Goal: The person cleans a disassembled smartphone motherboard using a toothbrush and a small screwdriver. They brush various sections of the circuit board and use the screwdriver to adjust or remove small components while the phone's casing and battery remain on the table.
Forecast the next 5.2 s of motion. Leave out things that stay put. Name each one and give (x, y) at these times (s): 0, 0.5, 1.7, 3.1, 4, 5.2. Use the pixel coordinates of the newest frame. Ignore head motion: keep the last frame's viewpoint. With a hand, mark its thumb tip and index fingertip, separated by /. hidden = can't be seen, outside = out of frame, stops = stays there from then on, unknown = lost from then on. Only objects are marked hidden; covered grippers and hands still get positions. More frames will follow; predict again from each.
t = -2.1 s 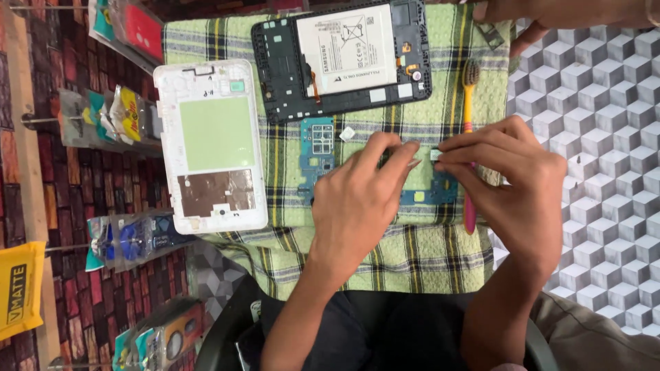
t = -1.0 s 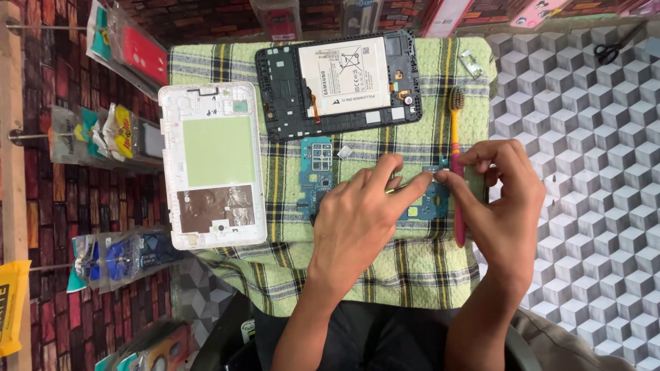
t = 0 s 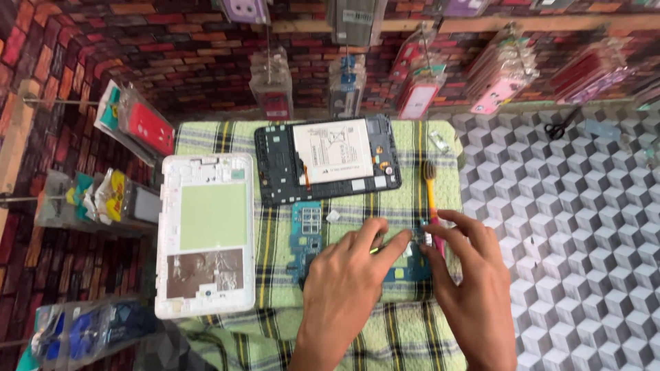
blue U-shaped motherboard: (397, 272) (392, 270) (408, 257) (369, 249) (380, 248) (352, 264)
small black and green screwdriver: (376, 249) hidden hidden (347, 215) (363, 208) (242, 260)
small silver metal shield: (428, 239) (402, 245) (404, 205) (386, 202) (391, 210) (393, 215)
left hand: (372, 256)/(402, 236) (370, 252)/(387, 210) (393, 270)/(382, 222) (368, 233)/(364, 205) (381, 224)/(378, 200) (278, 242)/(283, 218)
right hand: (427, 250)/(429, 227) (407, 249)/(403, 230) (412, 206)/(415, 190) (402, 204)/(397, 189) (405, 208)/(395, 189) (409, 202)/(404, 174)

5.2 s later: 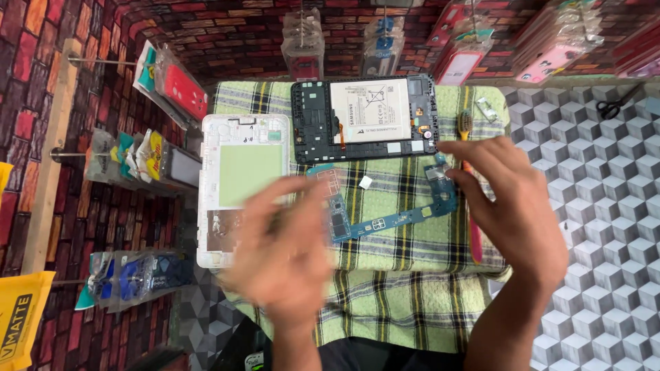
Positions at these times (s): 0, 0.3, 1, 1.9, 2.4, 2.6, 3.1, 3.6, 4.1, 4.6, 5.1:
white tablet back cover: (243, 181) (243, 181) (101, 183) (71, 205) (296, 86) (395, 65) (361, 85) (314, 127) (300, 138) (302, 129) (302, 129)
black tablet frame with battery: (365, 118) (365, 118) (272, 132) (257, 193) stops
small black and green screwdriver: (276, 222) (160, 268) (79, 306) (50, 339) (184, 267) (163, 270) (160, 267) (180, 261) (207, 258) (278, 254) (293, 248)
left hand: (311, 206)/(319, 181) (201, 223)/(150, 190) (101, 255)/(31, 241) (74, 283)/outside (199, 215)/(128, 202) (176, 213)/(87, 207) (174, 214)/(91, 206) (188, 211)/(154, 191) (217, 204)/(202, 183) (306, 216)/(310, 204) (367, 241)/(365, 218)
right hand: (444, 175)/(441, 144) (387, 175)/(382, 66) (317, 171)/(235, 74) (295, 154)/(201, 159) (340, 81)/(338, 28) (418, 79)/(439, 9) (417, 81)/(424, 70) (375, 95)/(372, 81) (338, 109)/(347, 102) (382, 97)/(395, 82) (427, 186)/(423, 181)

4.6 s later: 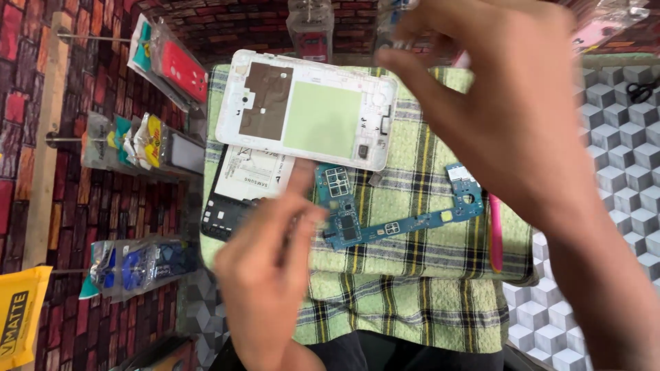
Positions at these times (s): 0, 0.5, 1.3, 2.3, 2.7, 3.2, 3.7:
blue U-shaped motherboard: (403, 225) (401, 217) (427, 202) stops
small black and green screwdriver: (284, 242) (299, 237) (322, 229) stops
small silver metal shield: (460, 173) (459, 167) (458, 159) (462, 157) (464, 157) (459, 159) hidden
left hand: (314, 203)/(318, 190) (378, 230)/(377, 206) (421, 219)/(414, 187) stops
right hand: (402, 71)/(418, 54) (445, 172)/(440, 167) (476, 164)/(460, 150) (462, 168)/(455, 140) (466, 169)/(462, 140) (463, 157)/(457, 137) (483, 166)/(458, 160)

